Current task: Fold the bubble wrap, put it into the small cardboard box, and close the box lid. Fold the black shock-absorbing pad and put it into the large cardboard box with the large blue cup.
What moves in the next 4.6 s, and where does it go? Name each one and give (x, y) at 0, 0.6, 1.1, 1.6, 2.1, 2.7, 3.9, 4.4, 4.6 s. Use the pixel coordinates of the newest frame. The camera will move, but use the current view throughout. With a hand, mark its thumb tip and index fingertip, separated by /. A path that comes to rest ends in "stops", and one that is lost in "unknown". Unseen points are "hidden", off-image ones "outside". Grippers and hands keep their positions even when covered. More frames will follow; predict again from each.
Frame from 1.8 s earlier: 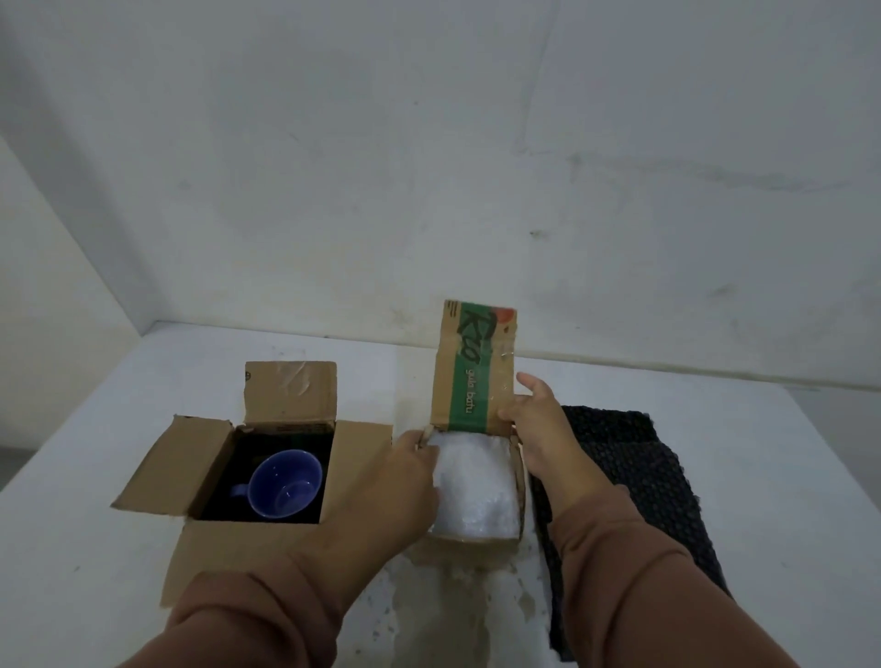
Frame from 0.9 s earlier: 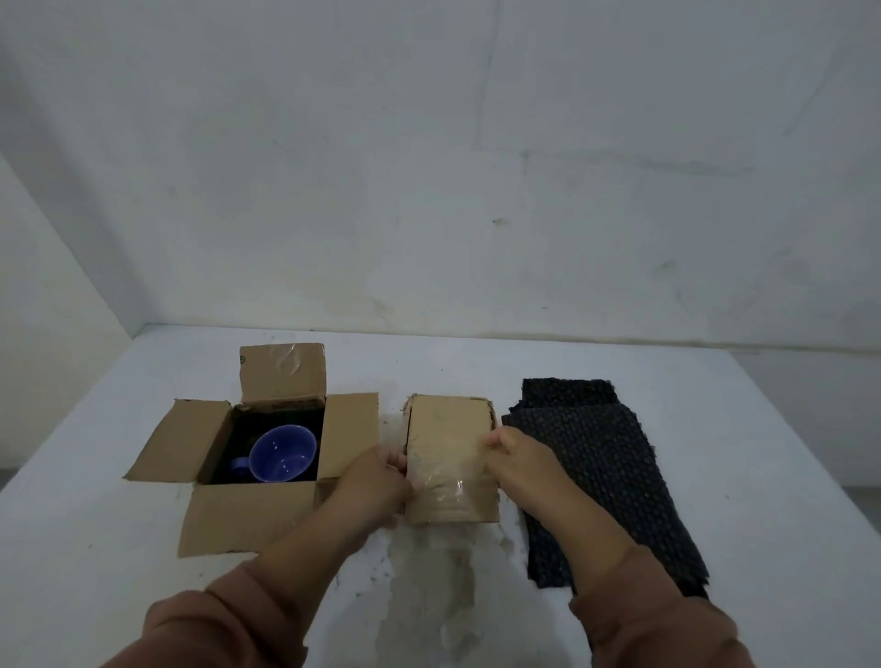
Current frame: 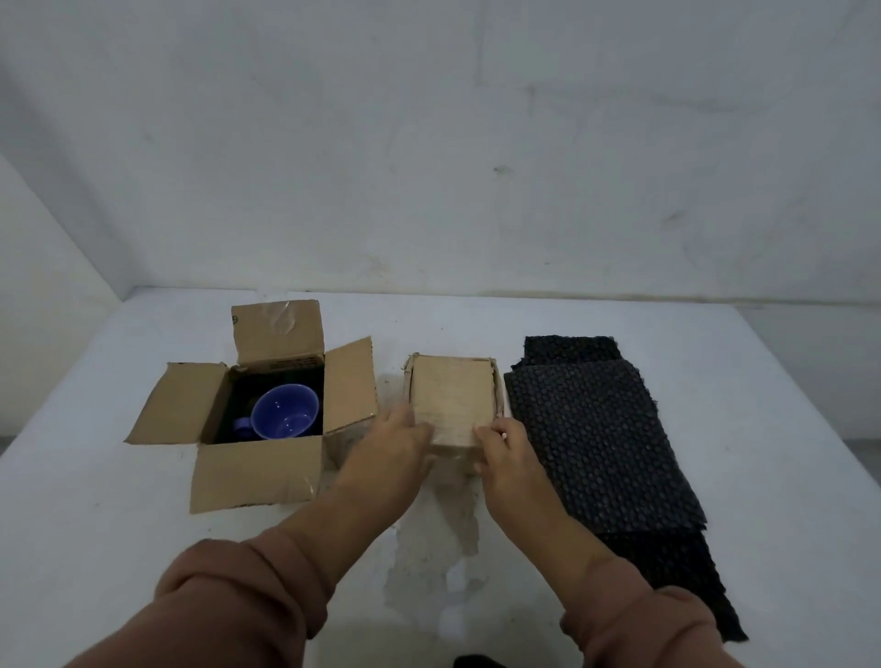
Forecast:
black padding sheet: (603, 448) (603, 448) (603, 448) (603, 448) (591, 448) (580, 441) (282, 341) (263, 345) (270, 401)
left hand: (433, 449)/(432, 429) (435, 444)/(435, 415) (433, 442)/(435, 416) (447, 441)/(453, 415) (535, 475)/(544, 479) (585, 418)/(570, 427) (194, 368)/(207, 327) (179, 311)/(211, 301) (170, 355)/(178, 335)
right hand: (486, 462)/(477, 436) (438, 448)/(460, 423) (462, 450)/(461, 425) (501, 452)/(498, 416) (573, 497)/(572, 472) (604, 454)/(597, 459) (276, 299)/(248, 297) (242, 345)/(248, 332) (274, 351)/(252, 348)

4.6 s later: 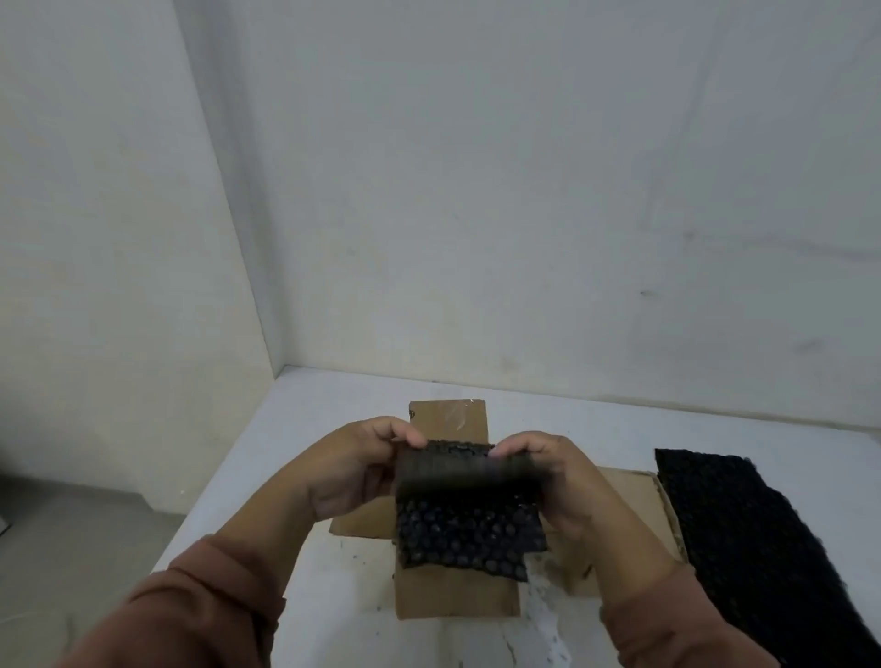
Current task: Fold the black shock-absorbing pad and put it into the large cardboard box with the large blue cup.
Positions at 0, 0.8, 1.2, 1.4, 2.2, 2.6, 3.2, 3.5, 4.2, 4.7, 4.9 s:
black padding sheet: (467, 504) (467, 468) (457, 472) (451, 490) (428, 513) (409, 516) (414, 528) hidden hidden hidden hidden
black padding sheet: (765, 565) (765, 565) (765, 565) (765, 565) (765, 565) (765, 565) (765, 565) (765, 565) (801, 587) (801, 550) (706, 487)
left hand: (402, 454)/(429, 440) (409, 437)/(432, 455) (450, 470)/(449, 464) (445, 470)/(452, 469) (396, 483)/(391, 464) (392, 488)/(396, 466) (395, 474)/(396, 471) (550, 484)/(549, 460) (744, 609)/(748, 607) (762, 517)/(766, 524) (670, 470)/(673, 475)
right hand: (496, 459)/(487, 457) (508, 454)/(487, 456) (467, 461)/(476, 414) (474, 464)/(456, 442) (437, 500)/(421, 481) (418, 524)/(404, 511) (452, 508)/(441, 505) (618, 497)/(602, 483) (760, 628)/(747, 633) (811, 547)/(822, 565) (749, 509)/(749, 510)

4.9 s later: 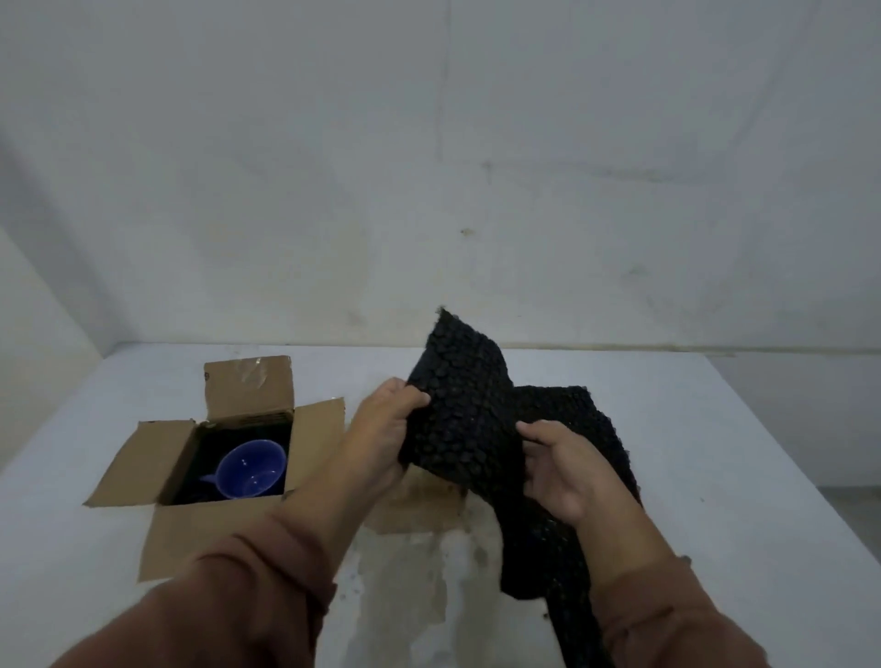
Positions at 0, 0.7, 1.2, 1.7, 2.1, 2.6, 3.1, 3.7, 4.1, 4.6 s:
black padding sheet: (465, 413) (236, 398) (217, 384) (211, 437) (224, 418) (244, 433) (260, 475) (255, 490) (261, 491) (271, 486)
left hand: (427, 401)/(415, 405) (184, 399)/(190, 389) (171, 372)/(195, 364) (173, 412)/(163, 400) (195, 404)/(215, 392) (224, 437)/(199, 428) (228, 467)/(245, 465) (235, 474)/(239, 478) stops
right hand: (511, 430)/(513, 431) (296, 368)/(273, 365) (223, 372)/(252, 374) (252, 400)/(205, 387) (227, 413)/(219, 386) (238, 423)/(226, 397) (249, 446)/(234, 466) (252, 476)/(244, 479) (255, 471)/(262, 470) (263, 468)/(255, 470)

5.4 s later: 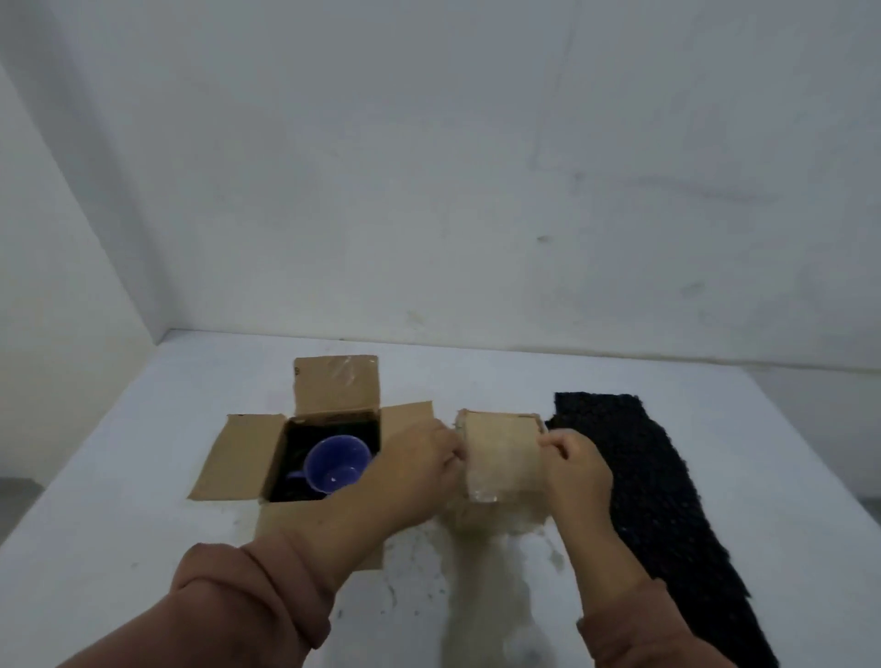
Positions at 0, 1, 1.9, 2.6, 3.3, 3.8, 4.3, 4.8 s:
black padding sheet: (654, 505) (627, 473) (376, 412) (298, 406) (304, 426) (315, 436) (315, 382) (320, 409)
left hand: (459, 447)/(468, 447) (619, 485)/(615, 481) (309, 400)/(312, 380) (252, 385)/(275, 374) (257, 414)/(262, 389) (247, 389)/(285, 403) (302, 406)/(306, 390) (299, 424)/(306, 402)
right hand: (553, 447)/(536, 443) (646, 516)/(638, 526) (450, 366)/(426, 353) (323, 402)/(315, 386) (311, 407)/(320, 396) (350, 414)/(331, 414) (302, 394)/(309, 355) (321, 428)/(306, 404)

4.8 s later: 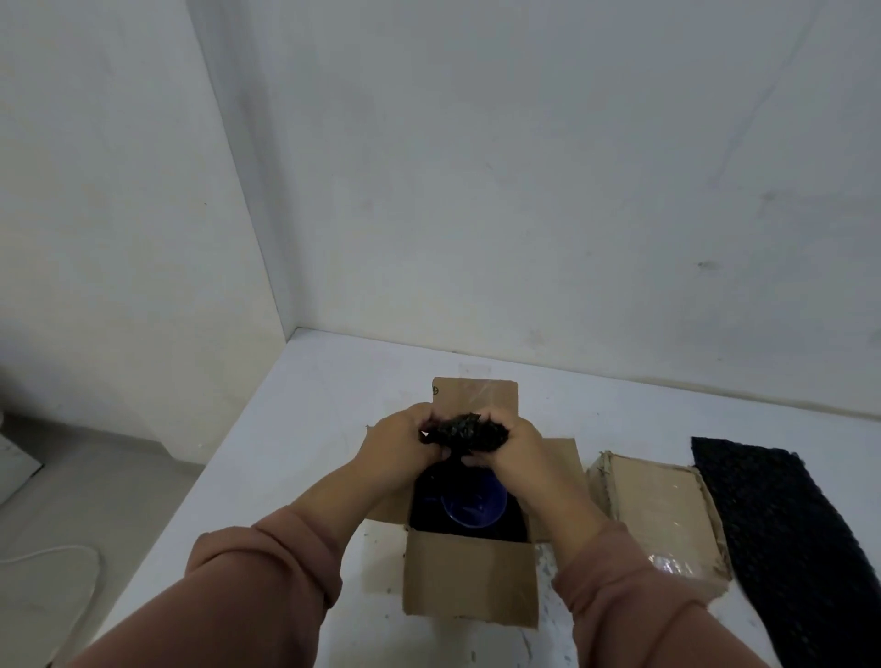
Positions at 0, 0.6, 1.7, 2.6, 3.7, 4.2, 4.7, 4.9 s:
black padding sheet: (463, 435) (446, 453) (449, 466) (448, 463) (454, 462) (509, 460) (470, 461) (470, 461)
left hand: (443, 450)/(450, 427) (429, 456)/(431, 437) (432, 468)/(436, 450) (427, 471)/(429, 452) (435, 460)/(440, 457) (491, 479)/(496, 463) (826, 628)/(846, 633) (807, 653)/(797, 636)
right hand: (467, 457)/(459, 433) (468, 438)/(445, 431) (463, 479)/(448, 469) (464, 461)/(456, 442) (472, 474)/(457, 455) (538, 477)/(520, 465) (795, 621)/(798, 602) (787, 621)/(786, 600)

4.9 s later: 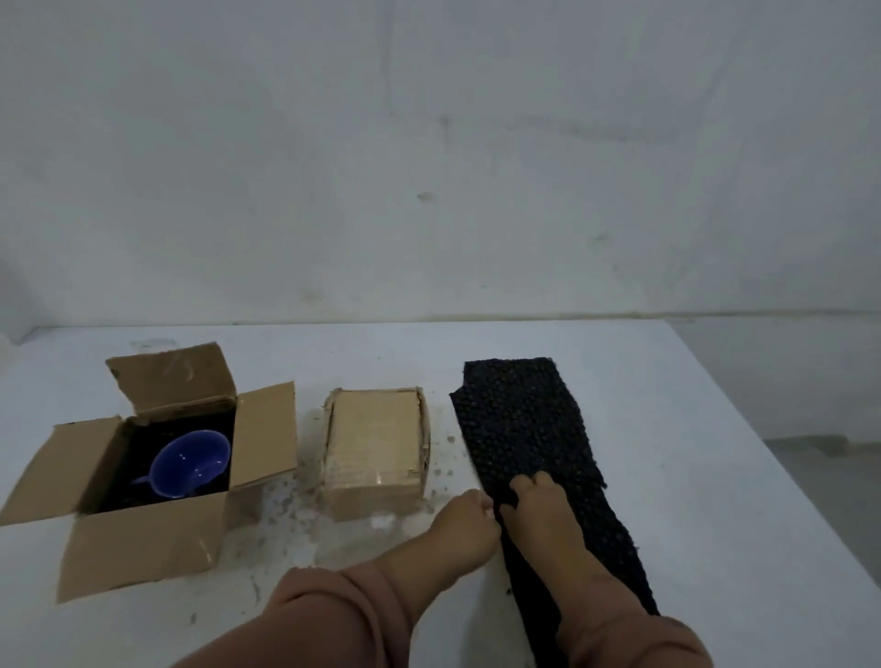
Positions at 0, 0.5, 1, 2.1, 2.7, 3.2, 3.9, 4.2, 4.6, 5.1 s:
black padding sheet: (530, 443) (525, 434) (296, 385) (165, 388) (169, 403) (159, 412) (160, 422) (180, 424) (178, 456) (186, 440)
left hand: (497, 521)/(502, 509) (513, 435)/(518, 434) (239, 395)/(260, 373) (14, 392)/outside (82, 382)/(122, 358) (68, 393)/(105, 368) (72, 409)/(85, 362) (79, 423)/(105, 377) (94, 420)/(132, 405) (109, 426)/(136, 400)
right hand: (507, 499)/(515, 482) (526, 469)/(521, 483) (343, 396)/(355, 391) (199, 385)/(165, 351) (120, 334)/(94, 323) (53, 385)/(103, 378) (108, 404)/(153, 404) (121, 421)/(131, 403) (165, 411)/(105, 406) (148, 432)/(145, 401)

